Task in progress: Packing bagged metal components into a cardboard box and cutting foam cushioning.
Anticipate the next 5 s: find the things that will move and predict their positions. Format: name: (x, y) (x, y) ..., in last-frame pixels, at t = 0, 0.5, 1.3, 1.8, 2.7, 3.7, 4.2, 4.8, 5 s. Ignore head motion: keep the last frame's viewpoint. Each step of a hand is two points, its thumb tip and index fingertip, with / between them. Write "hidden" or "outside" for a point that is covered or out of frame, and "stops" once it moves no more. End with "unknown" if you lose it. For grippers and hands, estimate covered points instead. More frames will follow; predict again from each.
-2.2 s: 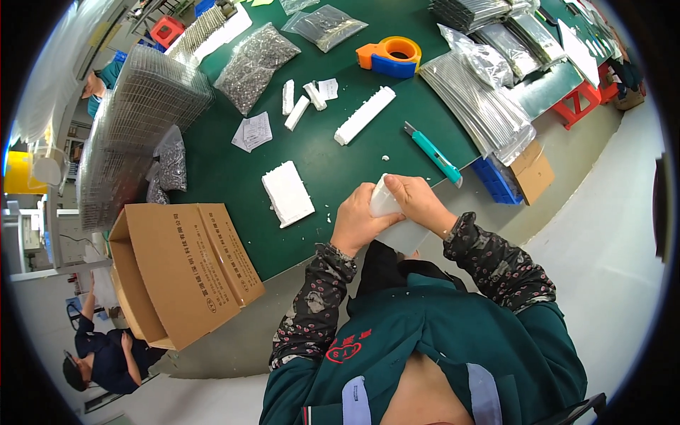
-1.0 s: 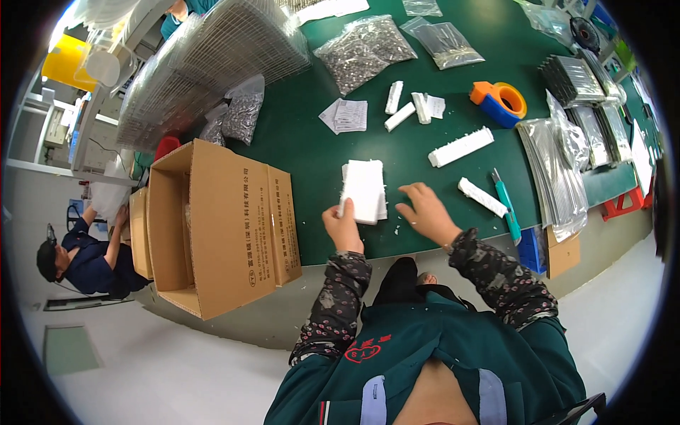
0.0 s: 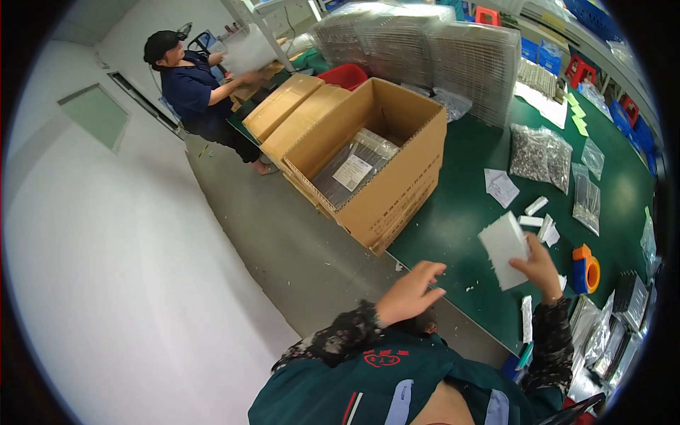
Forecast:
white foam slab: (506, 251) (387, 93) (391, 146) (400, 143) (403, 165) hidden hidden hidden hidden
white foam slab: (517, 234) (369, 64) (376, 119) (393, 103) (415, 139) hidden hidden hidden hidden
long white foam strip: (562, 283) (562, 283) (562, 283) hidden hidden (548, 270) (544, 283) stops
left hand: (440, 292)/(442, 267) (309, 217)/(305, 206) (290, 180)/(288, 174) (386, 145)/(397, 136) (396, 163)/(402, 163) (381, 160)/(394, 149) (384, 153)/(395, 142) (379, 157)/(389, 144) (381, 155)/(390, 145)
right hand: (512, 265)/(523, 237) (416, 112)/(414, 73) (414, 159)/(415, 142) (426, 112)/(425, 95) (476, 105)/(471, 103) (547, 287)/(549, 275) (514, 337)/(525, 328) (523, 227)/(542, 233) (535, 226)/(551, 225)

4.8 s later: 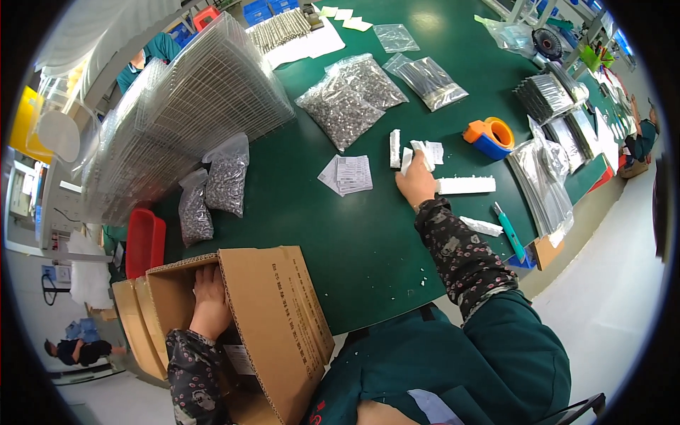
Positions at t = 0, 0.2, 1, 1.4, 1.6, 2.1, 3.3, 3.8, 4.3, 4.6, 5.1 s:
white foam slab: hidden hidden (249, 291) (246, 291) (245, 292) (231, 305) (250, 296) (219, 309) (239, 301) (255, 293) (241, 303)
white foam slab: hidden hidden (243, 278) (201, 290) (201, 292) (226, 293) (242, 283) (208, 298) (234, 288) (249, 278) (233, 291)
pair of short foam pieces: (404, 155) (403, 149) (324, 104) (196, 274) (198, 274) (221, 273) stops
short foam piece: (423, 153) (423, 153) (423, 153) hidden hidden hidden (410, 131) (183, 282) (225, 272) (240, 265) (229, 269)
left hand: (230, 290)/(222, 270) (229, 291)/(223, 273) (245, 294)/(236, 266) (258, 307)/(235, 272) (261, 312)/(234, 274) (217, 290)/(208, 275) (247, 291)/(234, 271) (217, 322)/(207, 297) (228, 297)/(218, 274) (244, 281)/(236, 268) (233, 298)/(216, 272)
right hand: (397, 173)/(418, 155) (406, 160)/(419, 140) (349, 141)/(338, 94) (217, 274)/(200, 272) (216, 272)/(201, 269) (200, 276)/(194, 272) (417, 150)/(427, 116) (218, 280)/(196, 278) (288, 264)/(273, 254) (367, 228)/(364, 219) (341, 228)/(332, 223)

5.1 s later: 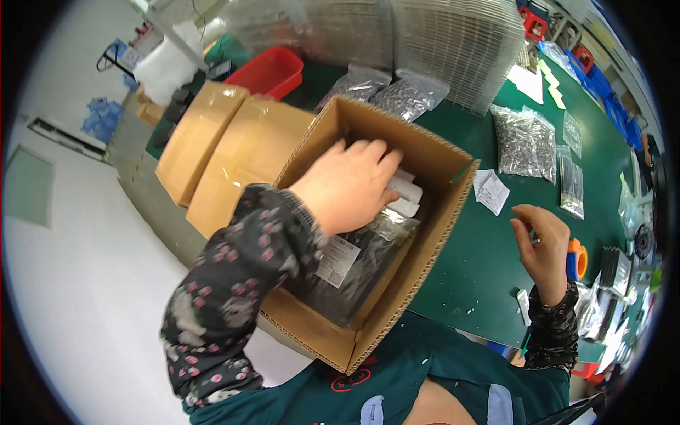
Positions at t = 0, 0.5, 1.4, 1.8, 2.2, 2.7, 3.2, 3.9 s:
white foam slab: (399, 205) (371, 185) stops
white foam slab: (405, 189) (378, 172) stops
long white foam strip: (572, 257) (572, 257) (464, 241) (419, 215) (430, 226) (434, 203) (412, 250) hidden
left hand: (389, 194)/(392, 160) (173, 270)/(151, 248) (358, 275)/(354, 184) (404, 267)/(386, 218) (401, 255)/(396, 241) (417, 240)/(434, 207) (408, 243)/(426, 214) (250, 251)/(245, 194)
right hand: (515, 223)/(518, 215) (553, 241)/(558, 235) (529, 208)/(526, 186) (435, 239)/(423, 222) (530, 196)/(524, 159) (544, 253)/(545, 236) (517, 303)/(525, 288) (526, 306)/(531, 298)

